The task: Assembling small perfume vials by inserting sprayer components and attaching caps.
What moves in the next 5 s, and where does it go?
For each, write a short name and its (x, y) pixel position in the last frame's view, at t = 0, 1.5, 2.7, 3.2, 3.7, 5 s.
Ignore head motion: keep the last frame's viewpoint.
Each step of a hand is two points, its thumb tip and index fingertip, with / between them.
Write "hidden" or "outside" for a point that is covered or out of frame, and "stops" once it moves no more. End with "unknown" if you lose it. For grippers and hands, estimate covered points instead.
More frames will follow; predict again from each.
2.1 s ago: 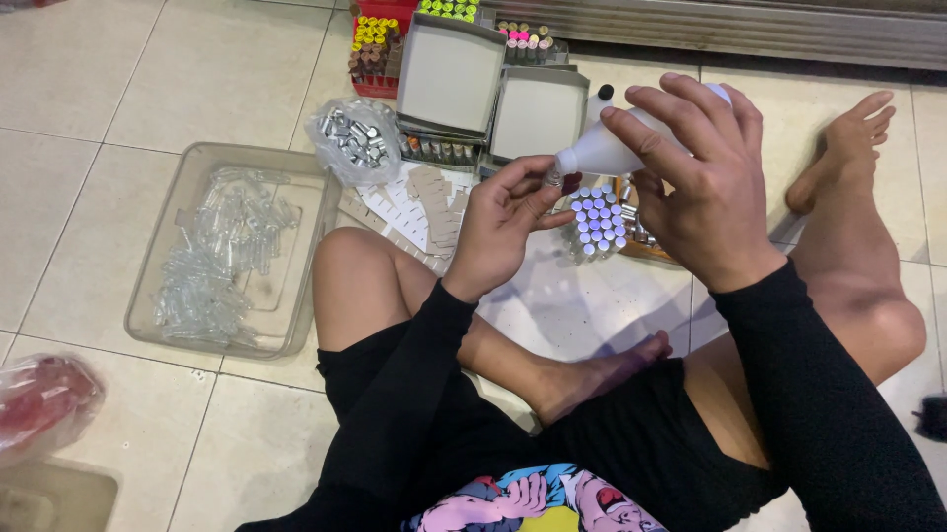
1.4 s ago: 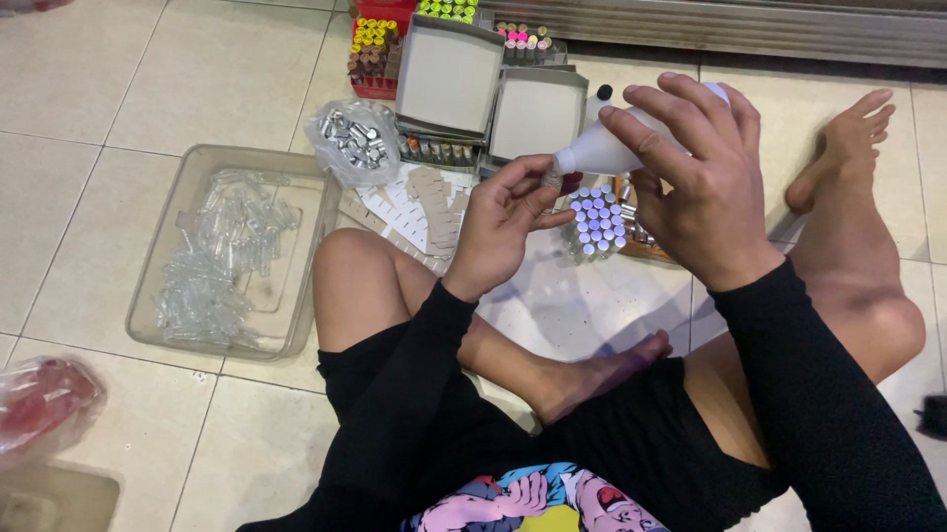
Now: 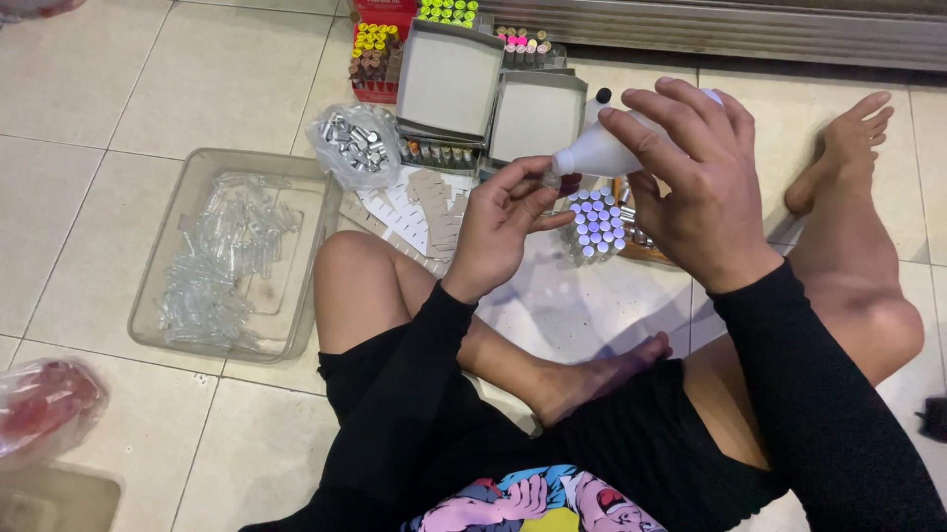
white plastic squeeze bottle: (624, 143) (524, 262) stops
small clear glass vial: (549, 180) (471, 233) (474, 238) (473, 239) (464, 239) (509, 215)
left hand: (551, 190)/(558, 161) (476, 236)/(482, 225) (473, 233)/(486, 230) (472, 237)/(484, 231) (462, 233)/(478, 234) (495, 212)/(529, 211)
right hand: (647, 163)/(608, 113) (527, 273)/(516, 238) (693, 185)/(693, 179) (684, 177)/(683, 175) (724, 131)/(723, 126) (519, 198)/(512, 201)

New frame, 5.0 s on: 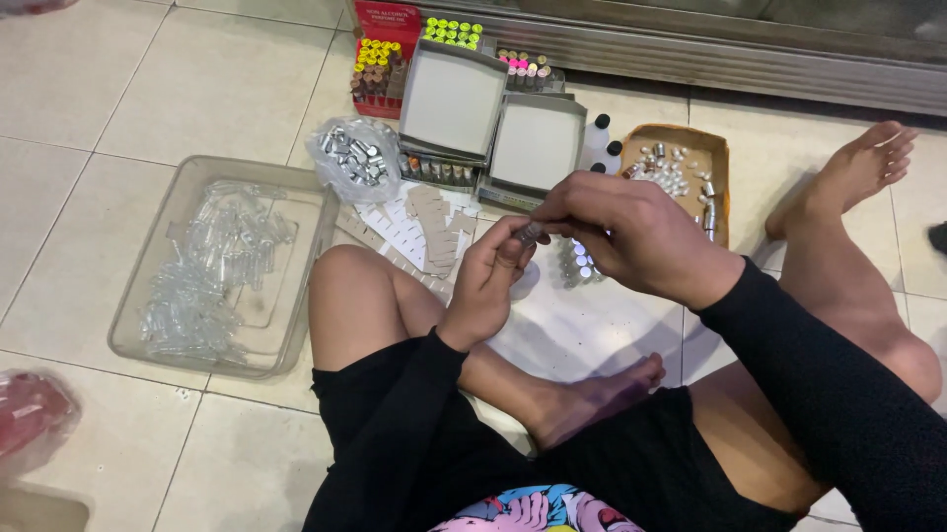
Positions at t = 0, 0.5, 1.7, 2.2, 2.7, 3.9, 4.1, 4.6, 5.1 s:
small clear glass vial: (524, 236) (526, 241) (488, 229) (509, 224) hidden (554, 199) (539, 197) (530, 193) (552, 212)
small translucent vial insert: (539, 228) (537, 233) (509, 216) (543, 206) hidden hidden hidden hidden hidden
left hand: (512, 234)/(544, 233) (516, 237)/(541, 236) (501, 228)/(505, 209) (529, 226)/(528, 203) (559, 226)/(574, 238) (554, 197)/(572, 212) (539, 193)/(555, 208) (529, 187)/(544, 202) (553, 209)/(567, 221)
right hand: (542, 222)/(536, 225) (543, 233)/(551, 244) (517, 217)/(522, 216) (544, 217)/(544, 193) (564, 221)/(582, 221) (714, 197)/(715, 186) (876, 126)/(874, 151) (659, 165)/(661, 157) (678, 211)/(679, 208)

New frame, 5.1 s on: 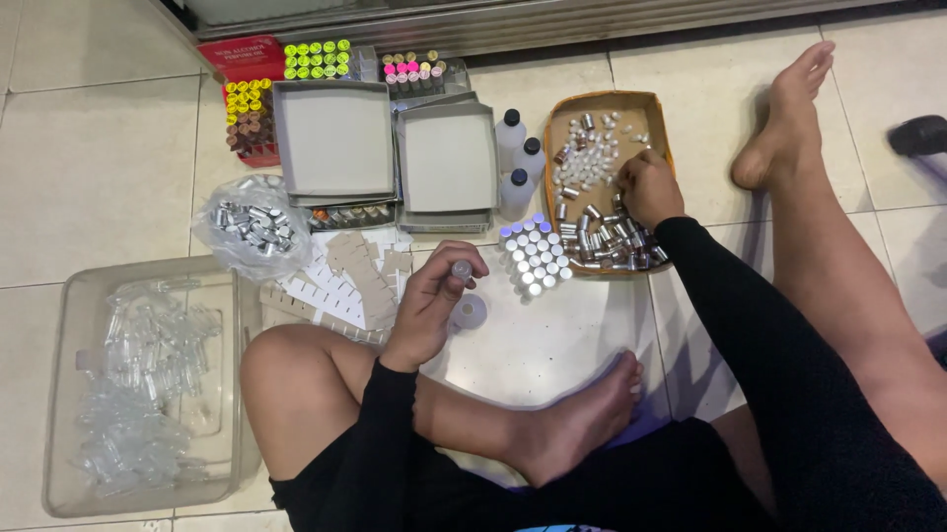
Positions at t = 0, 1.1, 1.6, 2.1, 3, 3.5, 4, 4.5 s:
small clear glass vial: (462, 272) (452, 320) (442, 334) (447, 340) (451, 336) (480, 351) (485, 347) (468, 290)
small translucent vial insert: hidden (570, 228) (438, 351) (444, 354) (451, 345) hidden hidden hidden
left hand: (457, 276)/(484, 272) (444, 331)/(480, 316) (431, 338)/(461, 340) (440, 345)/(470, 345) (453, 328)/(472, 327) (466, 330)/(498, 364) (465, 357)/(503, 366) (464, 294)/(490, 283)
right hand: (623, 182)/(624, 178) (577, 240)/(559, 218) (446, 337)/(434, 344) (454, 342)/(454, 358) (451, 362)/(454, 340) (478, 360)/(497, 358) (584, 240)/(588, 237) (586, 165)/(586, 154)

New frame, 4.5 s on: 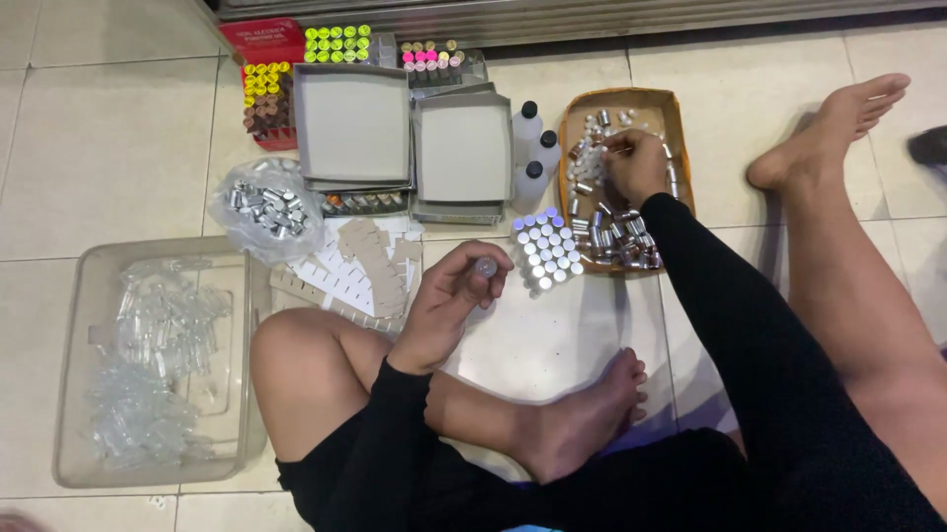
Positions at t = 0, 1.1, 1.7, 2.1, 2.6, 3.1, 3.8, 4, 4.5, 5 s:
small clear glass vial: (485, 269) (505, 281) (484, 293) (471, 296) (466, 306) (475, 302) (437, 310) (455, 312) (511, 304) (509, 276)
small translucent vial insert: hidden hidden (607, 155) (505, 282) (467, 309) (484, 294) (446, 317) (459, 318) (525, 302) (567, 207)
left hand: (482, 272)/(507, 264) (501, 285)/(526, 276) (480, 298)/(510, 284) (464, 298)/(496, 301) (455, 311)/(483, 317) (470, 303)/(487, 301) (449, 312)/(462, 295) (460, 317)/(476, 302) (528, 313)/(537, 290) (509, 287)/(528, 263)
right hand: (602, 157)/(602, 146) (629, 183)/(629, 180) (608, 167)/(610, 149) (513, 291)/(500, 273) (480, 306)/(486, 319) (500, 295)/(513, 304) (457, 317)/(465, 318) (466, 320)/(471, 318) (536, 301)/(542, 302) (574, 212)/(574, 208)

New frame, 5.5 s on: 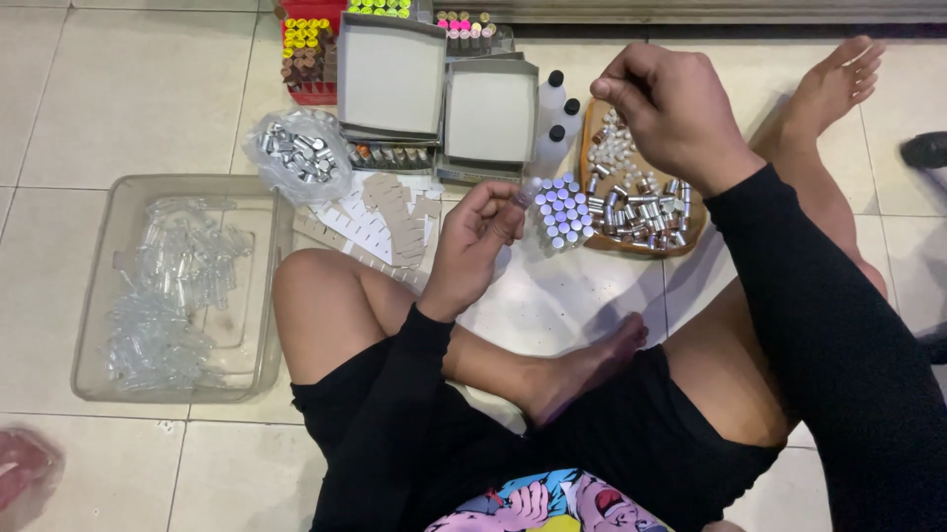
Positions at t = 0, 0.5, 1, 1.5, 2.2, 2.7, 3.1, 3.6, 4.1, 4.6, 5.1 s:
small clear glass vial: (521, 197) (529, 194) (538, 192) (549, 173) (488, 182) (490, 188) (494, 190) (487, 199) (500, 208) (505, 211) (507, 213)
small translucent vial insert: hidden hidden hidden hidden hidden hidden hidden hidden (570, 110) (522, 199) (520, 202)
left hand: (519, 208)/(524, 201) (491, 197)/(524, 213) (526, 159)/(561, 203) (529, 155)/(565, 199) (472, 169)/(504, 183) (472, 173)/(505, 190) (475, 175)/(509, 191) (470, 186)/(501, 200) (482, 199)/(517, 212) (482, 205)/(519, 219) (490, 206)/(515, 204)
right hand: (596, 82)/(612, 96) (504, 197)/(525, 205) (540, 158)/(589, 177) (682, 15)/(700, 85) (621, 127)/(611, 125) (605, 159)/(599, 150) (599, 158)/(596, 153) (610, 127)/(608, 123) (571, 122)/(581, 105) (532, 198)/(525, 189) (531, 203)/(537, 217)

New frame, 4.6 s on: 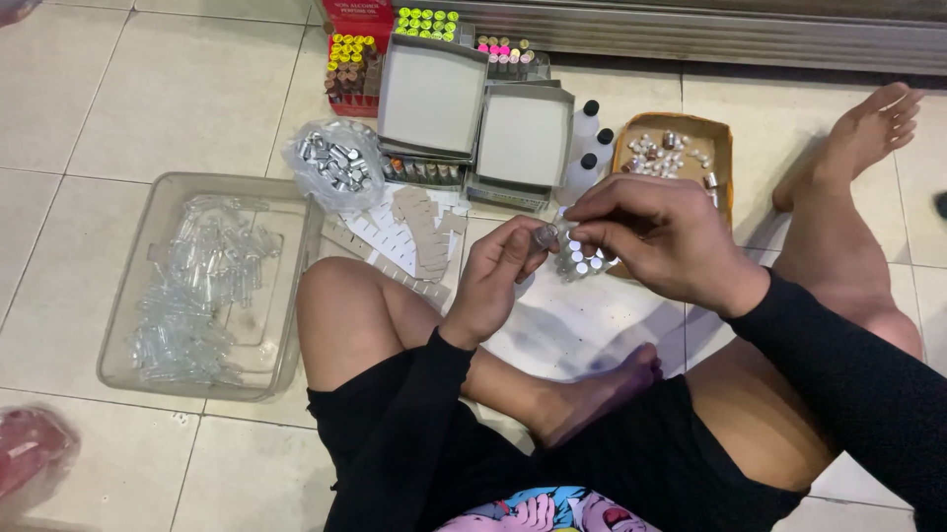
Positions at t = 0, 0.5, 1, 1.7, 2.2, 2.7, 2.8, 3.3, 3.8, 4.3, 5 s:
small clear glass vial: (543, 236) (546, 239) (546, 245) (536, 242) (520, 242) (508, 240) (511, 241) (442, 241) (311, 234) (311, 234) (317, 239)
small translucent vial insert: (565, 228) (561, 230) (559, 241) (561, 241) (553, 225) (545, 225) (546, 226) (451, 231) (308, 220) (306, 226) (316, 228)
left hand: (521, 230)/(556, 245) (530, 231)/(554, 231) (534, 238)/(555, 239) (538, 237)/(551, 231) (551, 250)/(538, 219) (541, 244)/(529, 216) (544, 244)/(532, 219) (438, 243)/(447, 229) (284, 229)/(311, 223) (282, 227)/(320, 223) (286, 228)/(324, 227)
right hand: (575, 227)/(570, 219) (572, 231)/(578, 246) (570, 240)/(586, 256) (559, 244)/(557, 236) (563, 226)/(552, 218) (562, 228)/(559, 216) (560, 231)/(560, 221) (531, 212)/(528, 211) (397, 194)/(396, 190) (368, 181)/(374, 183) (358, 181)/(359, 174)

